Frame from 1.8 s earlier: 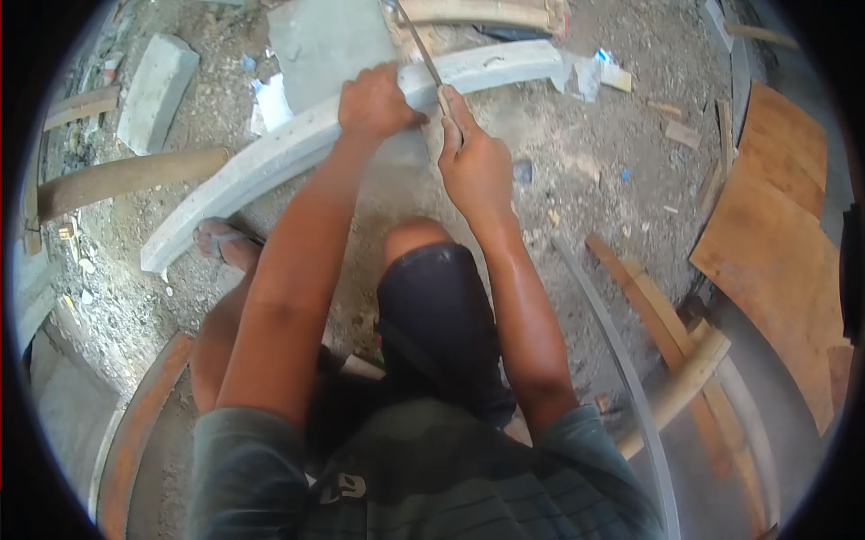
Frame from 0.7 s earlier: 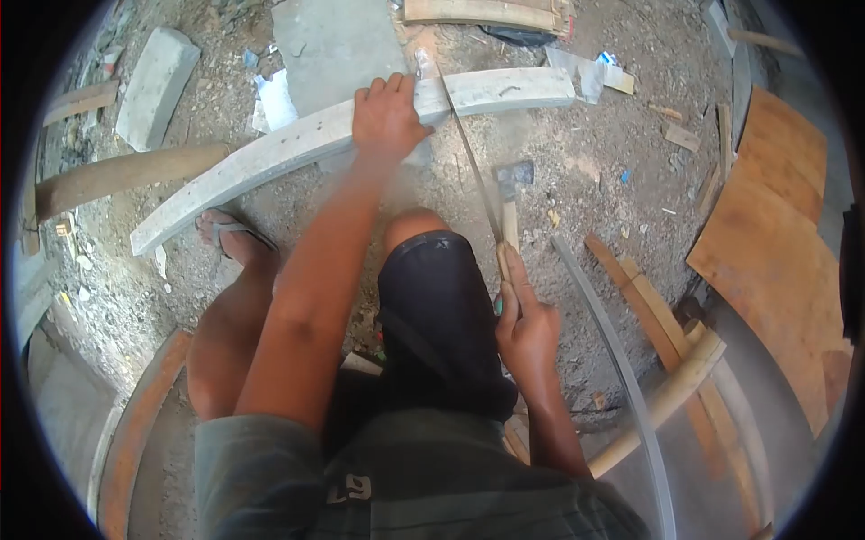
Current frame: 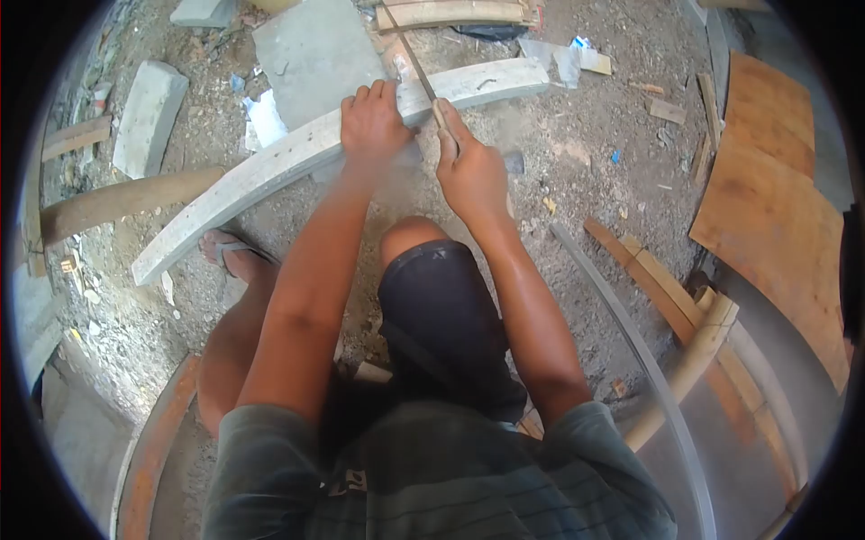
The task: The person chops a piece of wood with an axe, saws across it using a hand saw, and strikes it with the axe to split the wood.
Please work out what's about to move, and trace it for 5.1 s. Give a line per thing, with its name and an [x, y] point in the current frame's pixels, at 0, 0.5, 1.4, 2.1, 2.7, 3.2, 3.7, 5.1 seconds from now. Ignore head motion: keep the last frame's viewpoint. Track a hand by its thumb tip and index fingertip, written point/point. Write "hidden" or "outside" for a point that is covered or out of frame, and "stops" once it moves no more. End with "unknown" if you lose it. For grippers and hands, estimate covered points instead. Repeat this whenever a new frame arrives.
long whitish wooden beam: [324, 138] [319, 137] [307, 130] [321, 132] [315, 130] [318, 128] [315, 124] [325, 147]
hand saw with wooden handle: [427, 86] [417, 84] [412, 74] [424, 80] [474, 187] [460, 163] [411, 51] [419, 80]
left hand: [411, 123]/[394, 88] [394, 113]/[383, 76] [403, 109]/[379, 67] [405, 116]/[390, 84] [406, 119]/[384, 81] [407, 115]/[384, 79] [411, 107]/[385, 74] [417, 132]/[400, 99]
right hand: [445, 137]/[443, 107] [439, 144]/[439, 112] [434, 137]/[448, 92] [449, 145]/[452, 118] [512, 279]/[515, 244] [489, 236]/[493, 203] [417, 108]/[441, 67] [435, 155]/[451, 119]

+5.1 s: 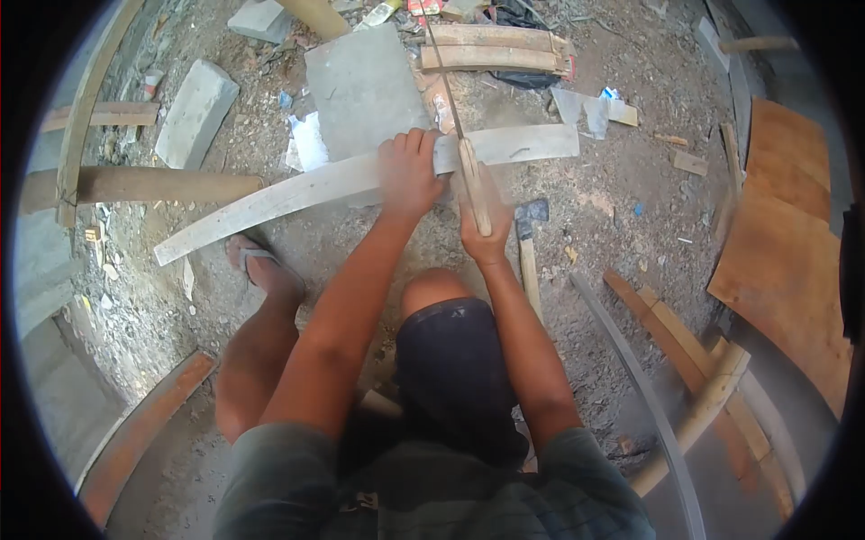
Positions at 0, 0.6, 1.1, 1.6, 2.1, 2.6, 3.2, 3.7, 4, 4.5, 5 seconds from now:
long whitish wooden beam: [362, 173] [370, 186] [374, 196] [359, 210] [352, 156] [351, 157] [355, 150] [348, 154] [350, 150] [352, 148] [356, 146]
hand saw with wooden handle: [456, 119] [463, 139] [466, 139] [471, 157] [466, 105] [464, 98] [460, 99] [466, 118] [493, 193] [492, 201] [478, 178]
left hand: [449, 169]/[437, 136] [448, 177]/[437, 151] [456, 186]/[444, 163] [416, 204]/[405, 158] [405, 154]/[398, 109] [411, 149]/[402, 108] [419, 148]/[409, 106] [425, 140]/[404, 96] stops
right hand: [465, 192]/[482, 159] [470, 219]/[486, 188] [480, 225]/[491, 188] [487, 232]/[498, 199] [468, 176]/[483, 139] [471, 169]/[490, 138] [467, 159]/[479, 127] [458, 174]/[472, 142] [492, 263]/[509, 222] [492, 284]/[509, 247] [478, 240]/[492, 208]

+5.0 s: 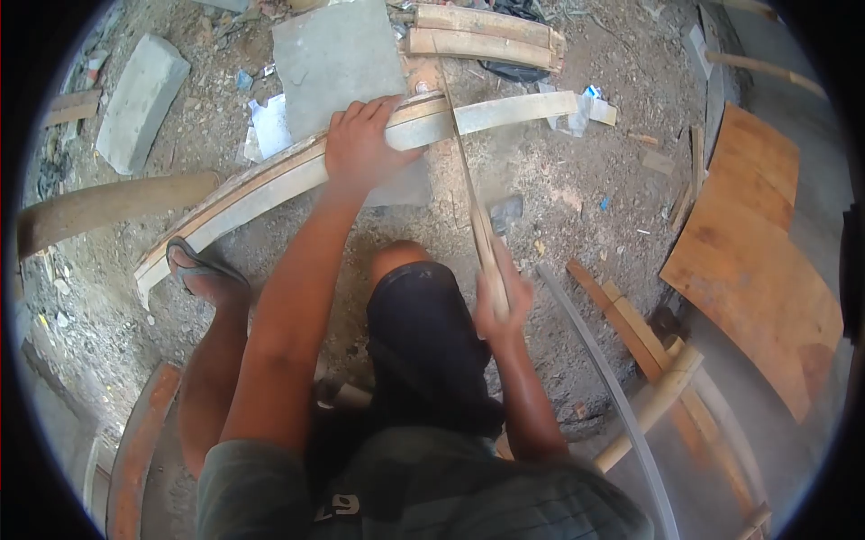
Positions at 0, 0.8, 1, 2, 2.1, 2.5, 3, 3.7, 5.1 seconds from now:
hand saw with wooden handle: [470, 189] [485, 244] [454, 138] [468, 182] [508, 224] [582, 217] stops
small axe with wooden handle: [501, 227] [501, 227] [501, 227] [501, 227] [501, 227] [500, 244] [601, 216] [688, 178] [523, 240]
left hand: [417, 144]/[400, 97] [415, 149]/[399, 104] [415, 144]/[400, 97] [415, 143]/[400, 95] [413, 144]/[396, 99] [418, 144]/[402, 97] [415, 142]/[400, 95] [414, 147]/[400, 99] [398, 131]/[380, 101]
right hand: [485, 273]/[498, 238] [491, 331]/[506, 299] [463, 224]/[477, 190] [468, 274]/[481, 244] [498, 358]/[506, 342] [497, 283]/[518, 268] [569, 254]/[588, 232] [649, 205]/[645, 202] [506, 301]/[508, 298]

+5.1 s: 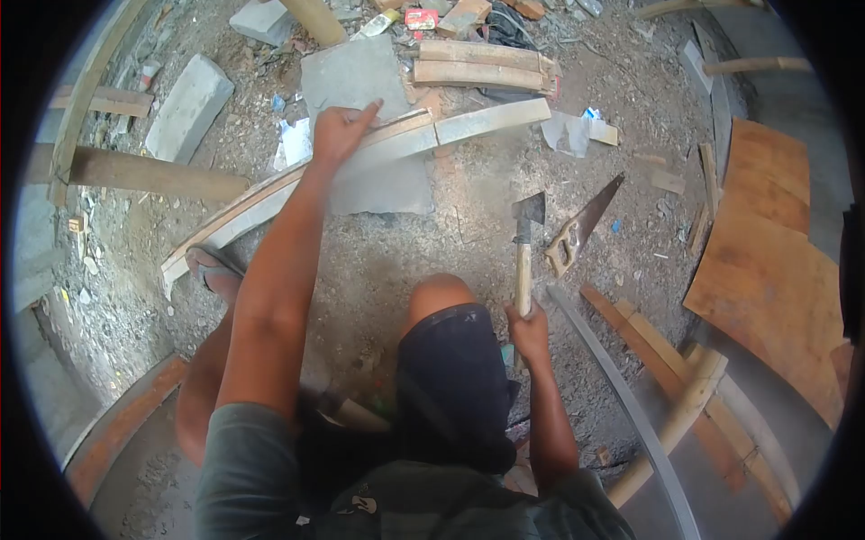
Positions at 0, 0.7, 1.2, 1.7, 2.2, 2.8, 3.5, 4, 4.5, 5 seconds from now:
long whitish wooden beam: [338, 155] [346, 160] [344, 162] [356, 158] [367, 152] [365, 152] [333, 140] [310, 135] [311, 130] [331, 106]
hand saw with wooden handle: [584, 225] [578, 221] [581, 212] [541, 161] [442, 166] [439, 158] [422, 96] [400, 66] [425, 110] [430, 100]
small axe with wooden handle: [524, 250] [490, 252] stops
left hand: [396, 137]/[383, 115] [409, 148]/[397, 117] [406, 160]/[390, 118] [403, 160]/[391, 118] [402, 162]/[391, 118] [410, 153]/[397, 116] [396, 106]/[377, 92] [380, 82]/[364, 82] [376, 74]/[360, 83] [377, 73]/[361, 84]
right hand: [506, 307]/[510, 307] [532, 266]/[553, 254] [542, 250]/[561, 245] [531, 258]/[531, 257] [458, 265]/[465, 257] [445, 231]/[447, 226] [439, 145]/[447, 156] [422, 113]/[428, 119] [454, 174]/[462, 187] [451, 162]/[457, 169]

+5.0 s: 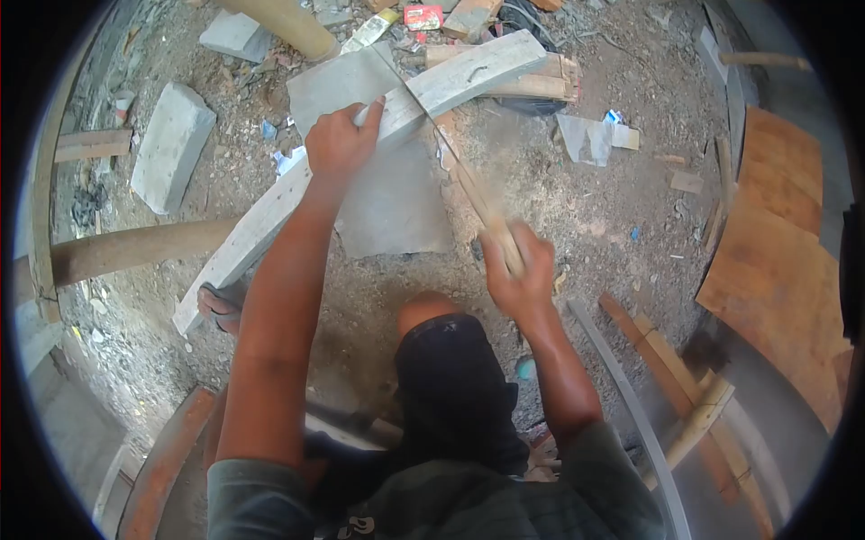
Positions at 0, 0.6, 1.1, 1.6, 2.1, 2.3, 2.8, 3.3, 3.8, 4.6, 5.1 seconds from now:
hand saw with wooden handle: [459, 165] [459, 171] [410, 92] [443, 147] [486, 200] [416, 95] [440, 127] [485, 193] [484, 193] [598, 237] [598, 237]
small axe with wooden handle: [512, 277] [512, 277] [512, 277] [512, 277] [512, 277] [512, 277] [512, 277] [512, 277] [512, 277] [513, 275] [789, 276]
right hand: [485, 234]/[491, 240] [493, 250]/[497, 252] [462, 175]/[465, 181] [471, 215]/[478, 222] [505, 264]/[509, 263] [450, 158]/[456, 161] [465, 200]/[474, 208] [503, 267]/[509, 267] [501, 259]/[505, 263] [514, 313]/[533, 299] unknown

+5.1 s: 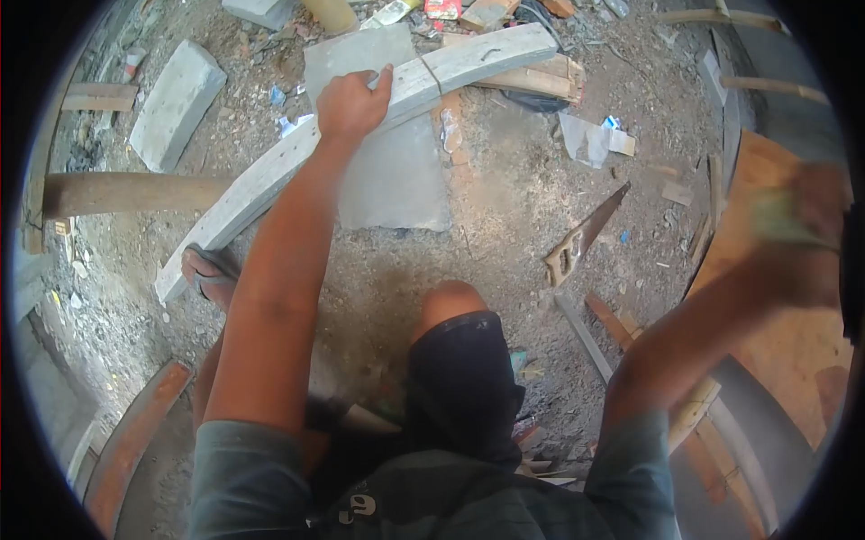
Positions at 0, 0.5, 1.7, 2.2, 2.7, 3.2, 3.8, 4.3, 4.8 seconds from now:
long whitish wooden beam: [335, 124] [323, 133] [338, 231] stops
small axe with wooden handle: [784, 216] [544, 211] [567, 221] [506, 207] [723, 263] [685, 261] [526, 227] [499, 209] [500, 201]
left hand: [390, 70]/[373, 76] [389, 73]/[375, 81] [444, 203]/[421, 165] [451, 195]/[416, 157] [453, 205]/[420, 163] [453, 206]/[422, 166] [449, 199]/[419, 161] [454, 211]/[421, 171] [448, 202]/[414, 165]

